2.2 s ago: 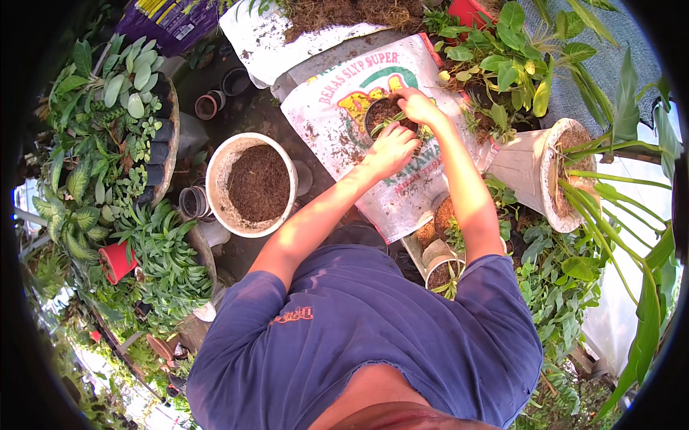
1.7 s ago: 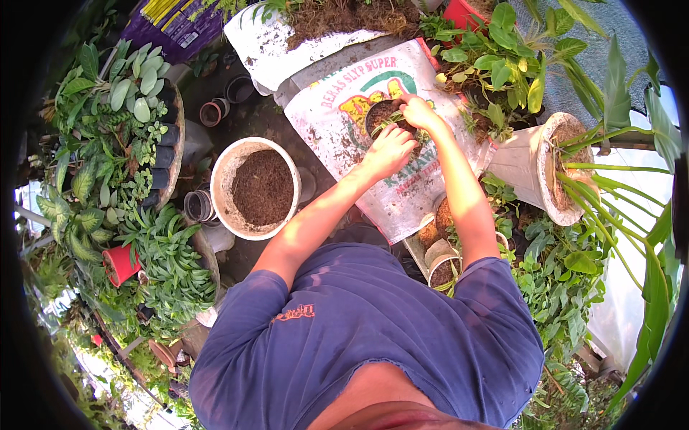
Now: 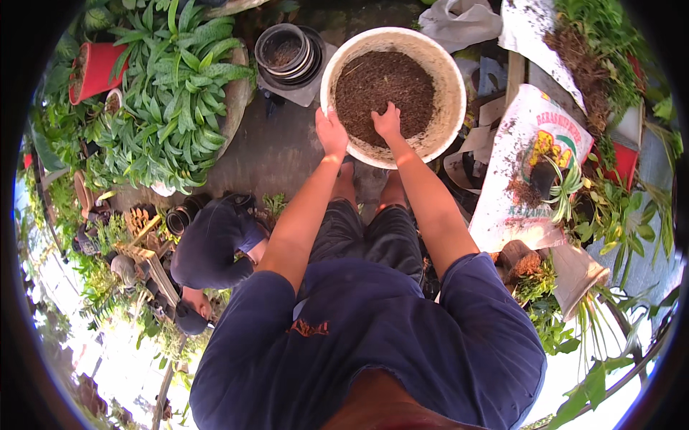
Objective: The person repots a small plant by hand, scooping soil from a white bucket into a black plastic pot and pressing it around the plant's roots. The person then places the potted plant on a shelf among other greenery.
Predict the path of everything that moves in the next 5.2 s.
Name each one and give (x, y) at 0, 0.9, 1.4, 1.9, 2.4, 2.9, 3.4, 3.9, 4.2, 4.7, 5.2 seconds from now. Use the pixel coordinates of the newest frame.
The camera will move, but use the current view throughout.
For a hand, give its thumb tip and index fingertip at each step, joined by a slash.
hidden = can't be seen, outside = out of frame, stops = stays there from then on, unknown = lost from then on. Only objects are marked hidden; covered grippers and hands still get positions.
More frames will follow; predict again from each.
small black pot with striped plant: (547, 177) (547, 177) (547, 177) (547, 177) (548, 176) (555, 182) (559, 187) (562, 182) (560, 178) (559, 174) (554, 171)
handful of soil: hidden (389, 113) (476, 140) (528, 233) (523, 244) (526, 239) (536, 237) (564, 215) (559, 179) hidden hidden
left hand: (331, 108)/(328, 108) (332, 107)/(325, 103) (349, 122)/(352, 114) (518, 178)/(517, 172) (540, 162)/(536, 154) (555, 161)/(561, 155) (562, 192)/(573, 168) (544, 199)/(557, 201) (539, 203)/(551, 208) stops
right hand: (371, 114)/(390, 103) (398, 96)/(382, 95) (491, 133)/(488, 126) (537, 230)/(539, 225) (531, 248)/(535, 241) (532, 246)/(536, 237) (541, 241)/(546, 236) (569, 216)/(571, 207) (572, 174)/(567, 165) (564, 176)/(565, 166) (553, 170)/(552, 160)

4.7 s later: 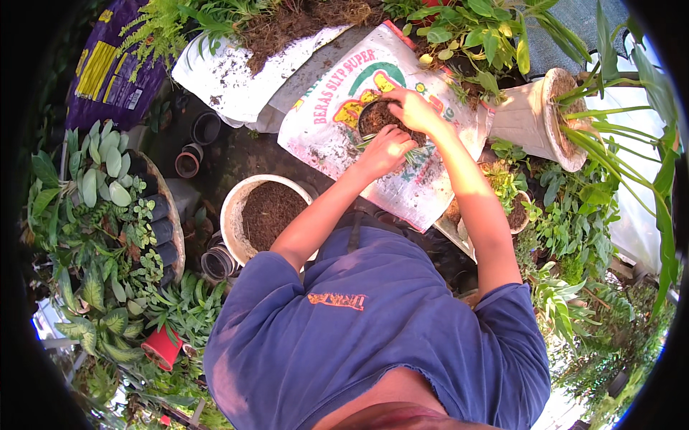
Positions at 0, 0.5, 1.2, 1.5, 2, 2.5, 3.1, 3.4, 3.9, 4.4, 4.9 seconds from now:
left hand: (402, 158)/(415, 146) (403, 159)/(419, 145) (404, 157)/(418, 147) (405, 160)/(416, 149) (405, 163)/(417, 152) (406, 163)/(417, 152) (406, 163)/(417, 156) (415, 175)/(424, 167) (389, 216)/(395, 210) (299, 282)/(294, 278) (265, 262)/(265, 260)
right hand: (392, 108)/(386, 98) (387, 114)/(380, 105) (385, 116)/(375, 110) (391, 113)/(381, 106) (403, 116)/(394, 107) (390, 109)/(381, 102) (402, 106)/(395, 99) (399, 107)/(391, 101) (414, 93)/(415, 85) (365, 175)/(358, 176) (265, 206)/(268, 210)

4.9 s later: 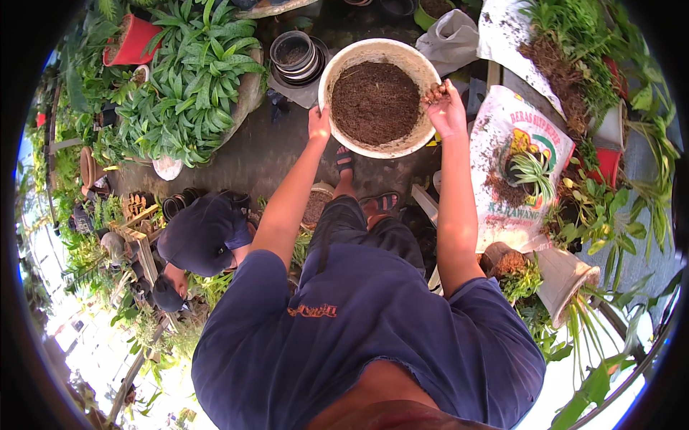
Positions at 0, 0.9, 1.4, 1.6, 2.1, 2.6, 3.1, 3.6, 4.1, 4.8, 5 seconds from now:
handful of soil: hidden hidden hidden (375, 129) (379, 123) (469, 154) (499, 225) (503, 222) (508, 201) (506, 213) (508, 218)
left hand: (325, 106)/(321, 106) (327, 104)/(325, 104) (327, 103)/(325, 104) (327, 103)/(325, 103) (305, 102)/(304, 99) (418, 143)/(421, 142) (519, 173)/(516, 165) (525, 170)/(521, 164) (533, 162)/(530, 152) (515, 185)/(522, 178) (520, 180)/(530, 170)
right hand: (435, 88)/(431, 92) (363, 138)/(374, 129) (366, 134)/(373, 127) (378, 117)/(374, 120) (387, 108)/(380, 111) (483, 149)/(473, 143) (510, 224)/(508, 217) (513, 223)/(512, 217) (517, 203)/(517, 196) (514, 216)/(515, 210) (516, 222)/(518, 215)

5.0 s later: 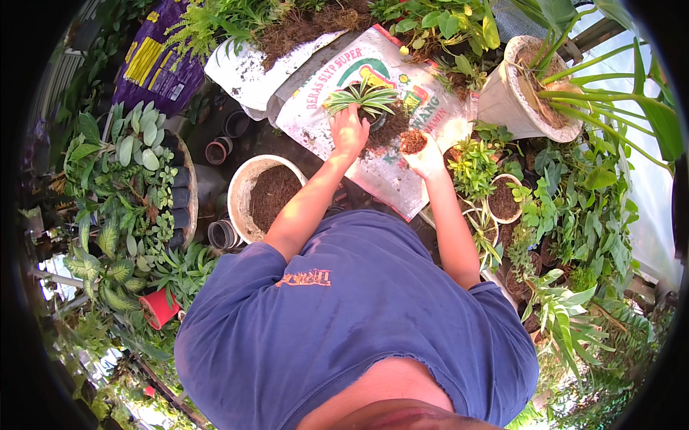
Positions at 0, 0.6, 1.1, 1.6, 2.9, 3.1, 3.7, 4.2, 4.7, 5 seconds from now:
handful of soil: (412, 142) (413, 146) (399, 134) (382, 107) hidden hidden hidden hidden hidden hidden
left hand: (366, 122)/(357, 107) (377, 103)/(351, 74) (370, 95)/(351, 69) (364, 96)/(367, 84) (362, 98)/(362, 88) (363, 94)/(360, 81) stops
right hand: (422, 133)/(413, 130) (421, 136)/(413, 134) (407, 123)/(397, 122) (390, 96)/(382, 94) (368, 102)/(371, 92) (374, 109)/(373, 100) (375, 113)/(373, 105) (367, 131)/(367, 123) (371, 120)/(376, 117) (372, 110)/(375, 104)

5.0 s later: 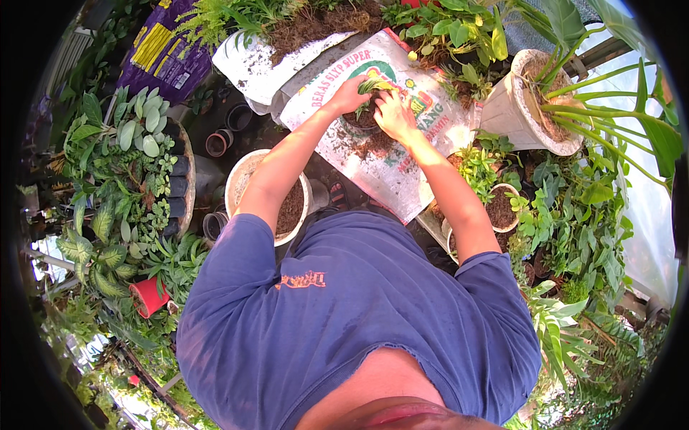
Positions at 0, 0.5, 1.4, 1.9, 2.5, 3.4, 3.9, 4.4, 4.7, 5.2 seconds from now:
left hand: (371, 95)/(370, 81) (371, 94)/(369, 79) (340, 85)/(326, 77) (361, 123)/(350, 123) (348, 92)/(348, 90) (275, 205)/(274, 199) (262, 239)/(260, 237) stops
right hand: (377, 111)/(380, 106) (368, 142)/(369, 130) (387, 128)/(388, 123) (410, 139)/(409, 134) (423, 154)/(423, 150) (322, 153)/(321, 152) (276, 192)/(272, 186) (270, 223)/(263, 205) (271, 223)/(265, 209) (263, 209)/(267, 207)

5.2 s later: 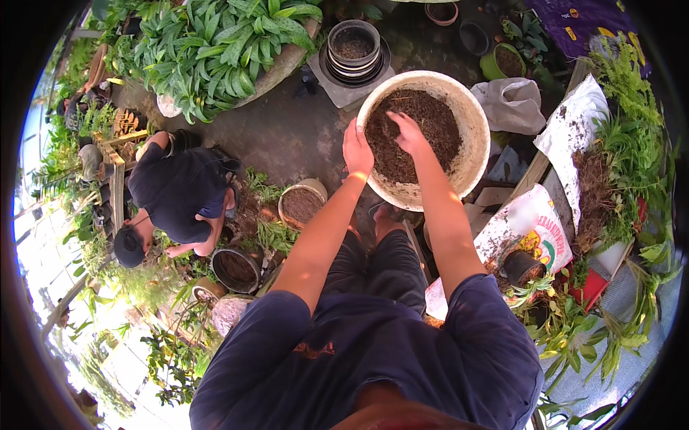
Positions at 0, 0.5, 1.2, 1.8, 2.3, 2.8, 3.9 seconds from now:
handful of soil: (389, 129) (417, 144) (495, 273) (485, 316) (485, 298) (498, 296) hidden
left hand: (359, 128)/(357, 119) (323, 163)/(330, 159) (450, 210)/(454, 207) (522, 262)/(546, 269) (519, 285)/(537, 292) (532, 275)/(543, 274) (540, 267)/(544, 264)
right hand: (391, 113)/(390, 113) (431, 129)/(420, 126) (507, 276)/(507, 268) (492, 321)/(496, 318) (490, 303)/(495, 299) (498, 295)/(505, 291) (531, 266)/(537, 259)

